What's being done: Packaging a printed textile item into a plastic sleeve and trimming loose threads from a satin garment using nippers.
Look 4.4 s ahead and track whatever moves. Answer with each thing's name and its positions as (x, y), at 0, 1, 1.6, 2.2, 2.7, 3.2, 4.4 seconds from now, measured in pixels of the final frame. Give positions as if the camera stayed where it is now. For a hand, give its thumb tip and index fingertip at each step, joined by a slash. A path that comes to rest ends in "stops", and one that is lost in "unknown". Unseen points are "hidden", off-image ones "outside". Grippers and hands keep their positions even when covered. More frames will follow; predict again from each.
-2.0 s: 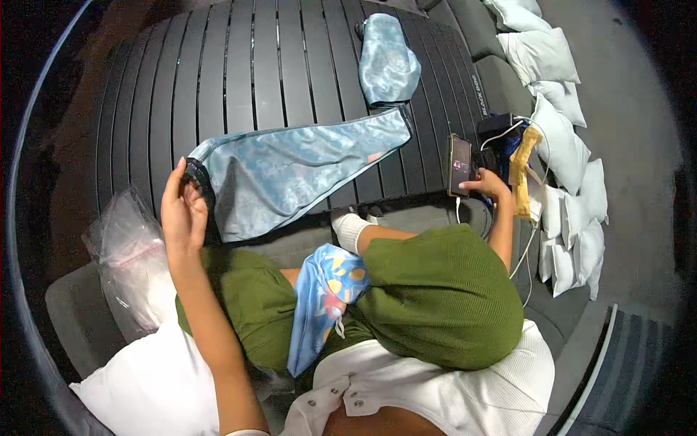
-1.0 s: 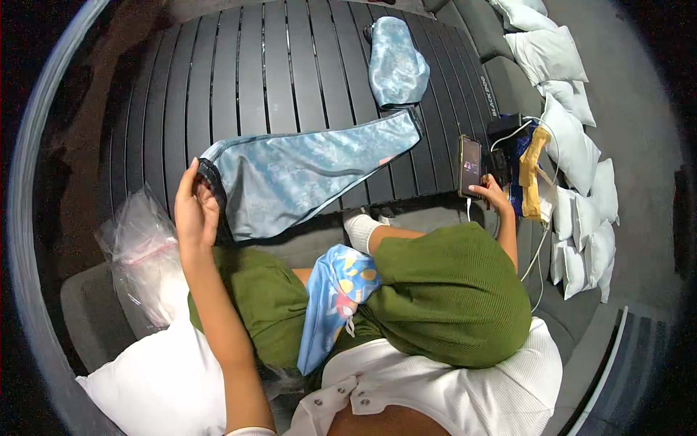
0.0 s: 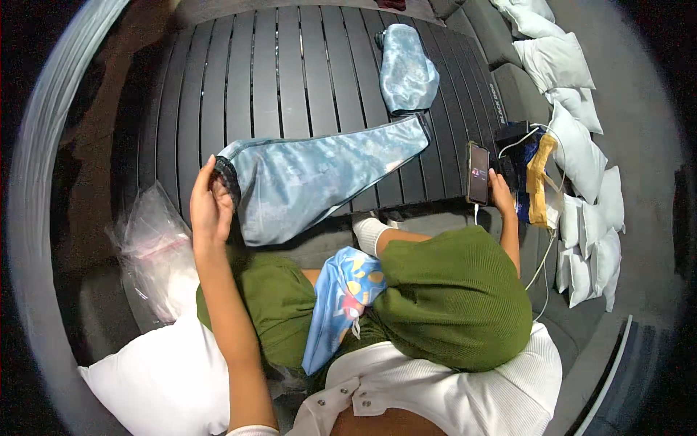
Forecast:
right hand: (491, 171)/(492, 183) (479, 172)/(488, 181) (485, 164)/(497, 176) (473, 195)/(489, 181) (475, 190)/(489, 180) (476, 199)/(489, 181) (495, 144)/(494, 147)

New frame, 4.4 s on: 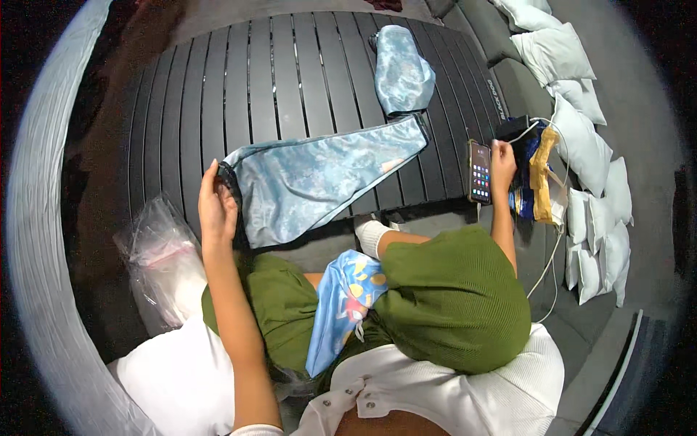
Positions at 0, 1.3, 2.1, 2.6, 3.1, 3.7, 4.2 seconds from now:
light blue satin pants with dark trim: (314, 178) (295, 181) (307, 136) (292, 154) (293, 148) (300, 154) (303, 156)
red-handled thread nippers: hidden hidden (499, 109) (399, 146) hidden hidden hidden
left hand: (213, 166)/(217, 174) (220, 165)/(193, 154) (170, 177)/(172, 173) (330, 152)/(327, 128) (342, 161)/(333, 157) (357, 181)/(350, 176) (355, 189)/(348, 184)
right hand: (495, 141)/(495, 145) (462, 144)/(470, 136) (478, 109)/(480, 102) (385, 159)/(398, 152) (465, 160)/(464, 157) (401, 157)/(397, 151) (440, 179)/(449, 195)

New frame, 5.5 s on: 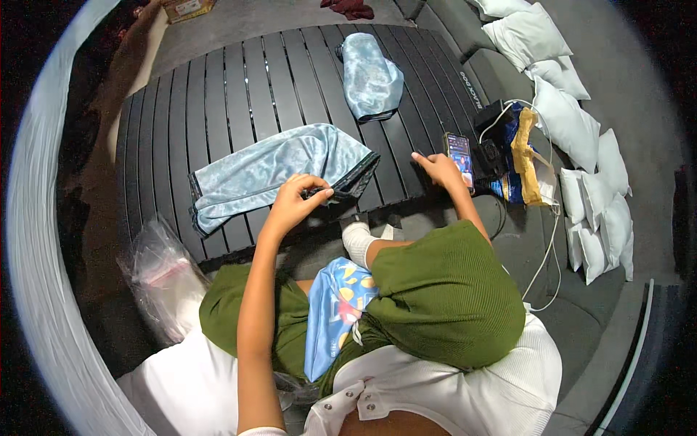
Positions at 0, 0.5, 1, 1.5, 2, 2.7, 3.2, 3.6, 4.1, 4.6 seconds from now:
light blue satin pants with dark trim: (280, 168) (279, 168) (283, 166) (277, 171) (366, 301) outside (463, 405) (430, 351) (383, 320) (382, 313)
red-handled thread nippers: hidden hidden hidden (342, 192) (452, 184) (568, 224) (538, 217) (439, 235) (411, 235) (380, 235)
left hand: (328, 193)/(323, 191) (327, 194)/(322, 192) (325, 196)/(320, 194) (329, 198)/(323, 193) (400, 262)/(358, 276) outside (462, 406)/(452, 391) (430, 326)/(428, 314) (346, 292)/(354, 282) (360, 279)/(366, 272)
right hand: (415, 156)/(429, 173) (427, 131)/(437, 141) (414, 129)/(422, 140) (335, 212)/(336, 195) (427, 227)/(410, 207) (593, 201)/(582, 201) (562, 194)/(558, 200) (444, 206)/(441, 218) (374, 239)/(374, 237) (375, 247)/(377, 232)

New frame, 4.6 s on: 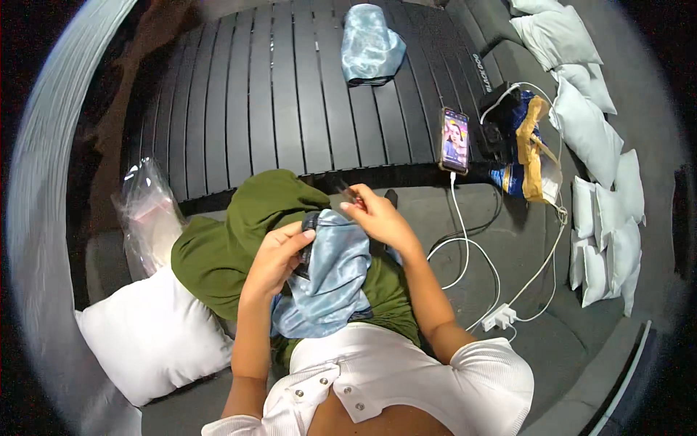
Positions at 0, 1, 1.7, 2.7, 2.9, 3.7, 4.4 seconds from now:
light blue satin pants with dark trim: (329, 272) (295, 293) (300, 298) (308, 302) (309, 303) (313, 292) (312, 300)
red-handled thread nippers: (352, 196) (328, 257) (338, 253) (343, 252) (340, 250) (344, 258) (336, 268)
left hand: (310, 231)/(321, 226) (285, 256)/(302, 247) (296, 256)/(316, 248) (314, 267)/(327, 251) (312, 268)/(325, 252) (312, 270)/(322, 248) (310, 280)/(317, 257)
right hand: (343, 206)/(350, 193) (315, 275)/(329, 255) (320, 274)/(341, 252) (331, 273)/(356, 251) (334, 269)/(361, 251) (326, 260)/(343, 249) (329, 270)/(332, 259)

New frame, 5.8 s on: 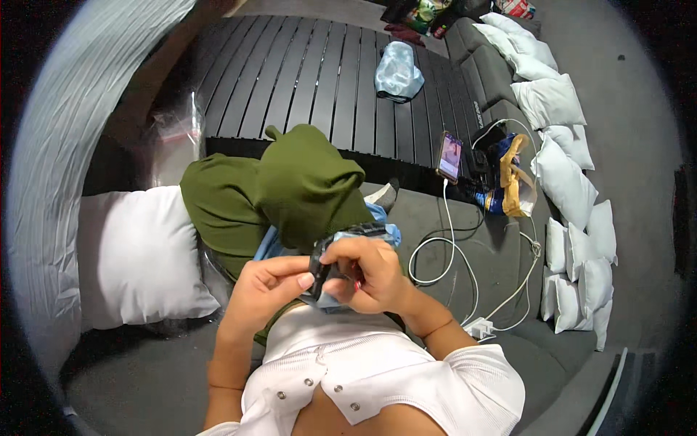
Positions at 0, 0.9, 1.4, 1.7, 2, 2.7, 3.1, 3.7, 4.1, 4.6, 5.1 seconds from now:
light blue satin pants with dark trim: (335, 262) (226, 209) (333, 120) (334, 109) (337, 112) (326, 108) (327, 107) (328, 94) stops
red-handled thread nippers: (355, 278) hidden hidden (369, 91) (363, 70) (361, 94) (360, 116) (363, 102) (356, 106) stops
left hand: (311, 284)/(321, 263) (176, 156)/(170, 131) (336, 41)/(353, 51) (293, 62)/(306, 66) (296, 77)/(299, 81) (323, 101)/(325, 105) (325, 94)/(327, 102) (330, 89)/(331, 97) (334, 95)/(337, 102) stops
right hand: (320, 288)/(329, 257) (548, 34)/(543, 53) (347, 109)/(329, 121) (351, 98)/(352, 102) (347, 72)/(350, 75) (352, 106)/(353, 112) (353, 120)/(353, 112) (353, 102)/(363, 103) (342, 110)/(361, 108) (343, 107)/(365, 110) (345, 108)/(367, 113)

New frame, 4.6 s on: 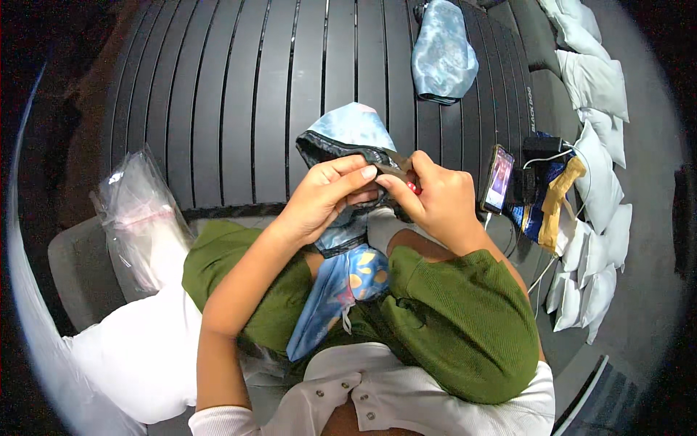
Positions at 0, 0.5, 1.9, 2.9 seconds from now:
light blue satin pants with dark trim: (351, 150) (351, 151) (349, 163) (349, 165)
left hand: (370, 168)/(379, 178) (368, 168)/(381, 177) (354, 155)/(356, 151) (360, 162)/(352, 133)
right hand: (382, 182)/(417, 181) (385, 180)/(418, 183) (389, 185)/(406, 171) (395, 181)/(406, 166)

